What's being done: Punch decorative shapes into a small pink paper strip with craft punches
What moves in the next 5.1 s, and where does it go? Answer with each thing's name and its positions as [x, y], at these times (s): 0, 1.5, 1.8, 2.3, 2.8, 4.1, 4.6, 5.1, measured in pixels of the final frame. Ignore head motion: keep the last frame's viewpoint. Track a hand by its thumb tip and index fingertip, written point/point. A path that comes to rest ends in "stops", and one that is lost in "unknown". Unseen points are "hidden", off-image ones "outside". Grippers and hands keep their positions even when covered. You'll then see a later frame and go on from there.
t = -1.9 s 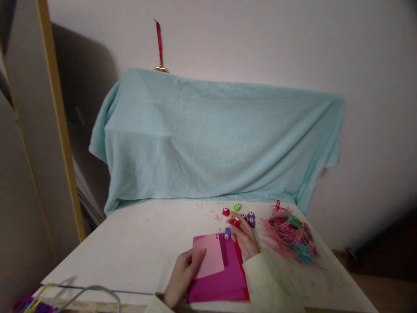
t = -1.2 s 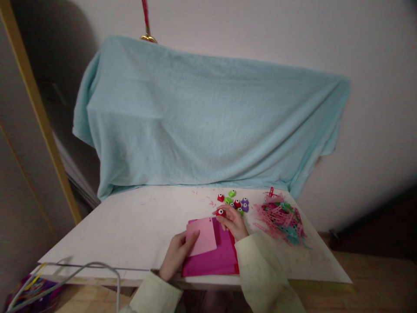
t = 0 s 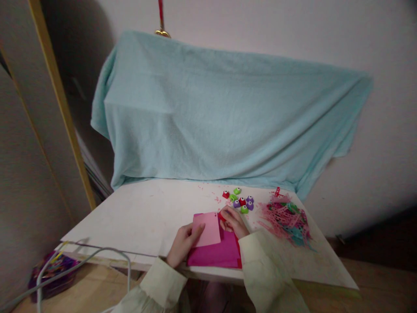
right hand: [223, 212]/[222, 217] [217, 223]/[218, 221] [216, 224]/[218, 221] [216, 225]/[218, 223] [216, 226]/[219, 224] [214, 227]/[219, 228] [217, 220]/[220, 225] [216, 220]/[217, 222]

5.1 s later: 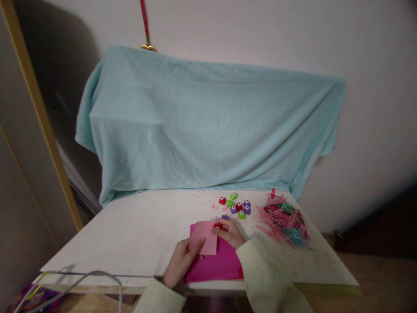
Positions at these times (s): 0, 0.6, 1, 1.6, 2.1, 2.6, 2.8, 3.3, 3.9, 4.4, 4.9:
red craft punch: [218, 226] [220, 226] [222, 223] [227, 219] [226, 225] stops
left hand: [204, 240]/[204, 251] [203, 240]/[204, 251] [202, 239]/[203, 251] [201, 238]/[203, 248] [202, 238]/[204, 249] [202, 238]/[203, 250] [202, 239]/[203, 251] [202, 238]/[203, 244] [201, 236]/[202, 228] stops
right hand: [213, 230]/[214, 231] [214, 228]/[216, 231] [224, 216]/[219, 223] [222, 221]/[222, 218] [216, 228]/[215, 225] [218, 225]/[217, 225] [219, 224]/[217, 225] [217, 227]/[216, 228] [220, 222]/[220, 223] stops

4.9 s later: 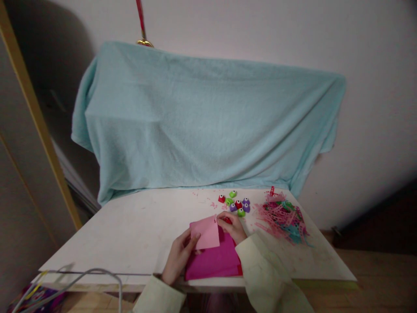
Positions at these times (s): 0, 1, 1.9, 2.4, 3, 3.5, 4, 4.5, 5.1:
small light pink paper: [205, 234] [205, 235] [205, 235] [205, 225] [204, 223] [204, 224] [203, 225] [203, 227] [203, 229]
red craft punch: [227, 221] [227, 222] [227, 223] [226, 222] [224, 227] stops
left hand: [200, 237]/[203, 228] [199, 236]/[202, 228] [199, 235]/[202, 229] [198, 233]/[195, 225] [210, 238]/[212, 240] [211, 239]/[212, 241] stops
right hand: [218, 220]/[218, 221] [218, 224]/[217, 224] [217, 226]/[217, 226] [216, 225]/[216, 226] [214, 233]/[215, 234] [214, 234]/[215, 236] [214, 233]/[213, 234] stops

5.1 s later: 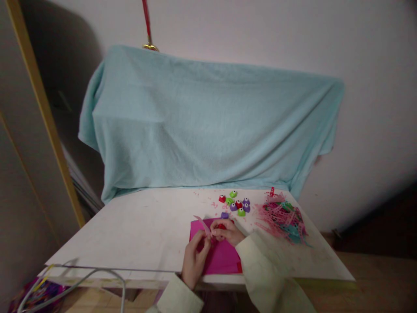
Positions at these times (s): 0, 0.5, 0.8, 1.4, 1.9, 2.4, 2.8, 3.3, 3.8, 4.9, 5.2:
red craft punch: [222, 227] [221, 228] [221, 228] [222, 228] [221, 229] [220, 231] [228, 230] [246, 212] [225, 239] [229, 229] [238, 218]
left hand: [211, 239]/[213, 241] [211, 240]/[213, 244] [210, 239]/[213, 242] [210, 237]/[211, 241] [211, 239]/[212, 242] [211, 241]/[213, 244] [208, 237]/[210, 243] [205, 234]/[207, 241] [206, 235]/[210, 237] [210, 237]/[212, 249] [208, 236]/[209, 252]
right hand: [214, 233]/[213, 232] [215, 235]/[214, 234] [214, 234]/[213, 234] [212, 233]/[212, 232] [213, 236]/[212, 235] [213, 239]/[213, 237] [220, 223]/[221, 223] [239, 205]/[238, 207] [218, 238]/[217, 235] [223, 232]/[222, 222] [237, 224]/[235, 214]

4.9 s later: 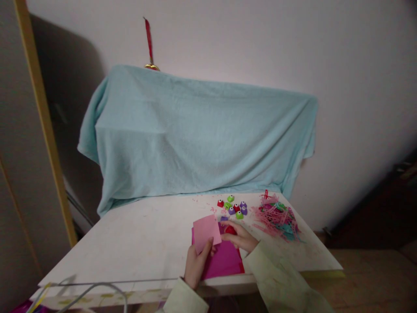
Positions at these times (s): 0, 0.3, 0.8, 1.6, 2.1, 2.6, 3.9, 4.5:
red craft punch: [230, 230] [237, 221] [232, 219] stops
purple craft punch: [243, 205] [243, 205] [243, 205] [243, 205] [243, 205] [242, 204] [223, 227] [222, 228]
right hand: [225, 234]/[222, 225] [236, 226]/[233, 217] [231, 225]/[232, 212] [232, 221]/[232, 214] [245, 203]/[245, 198] [242, 205]/[244, 202] [222, 232]/[221, 228] [221, 234]/[221, 230]

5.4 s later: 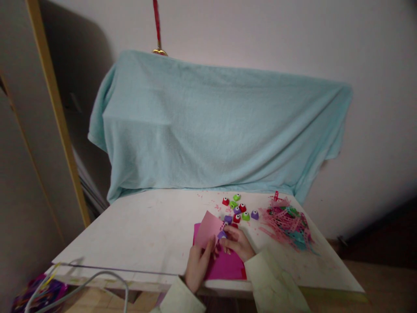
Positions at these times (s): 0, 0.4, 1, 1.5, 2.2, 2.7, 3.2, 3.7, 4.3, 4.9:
small light pink paper: [209, 230] [214, 232] [216, 235] [217, 235] [217, 235] [217, 235] [212, 232] stops
left hand: [213, 238]/[220, 254] [215, 240]/[220, 253] [216, 242]/[221, 246] [216, 243]/[220, 243] [218, 242]/[223, 245] [218, 242]/[222, 251] [216, 241]/[218, 255] [215, 240]/[217, 259] stops

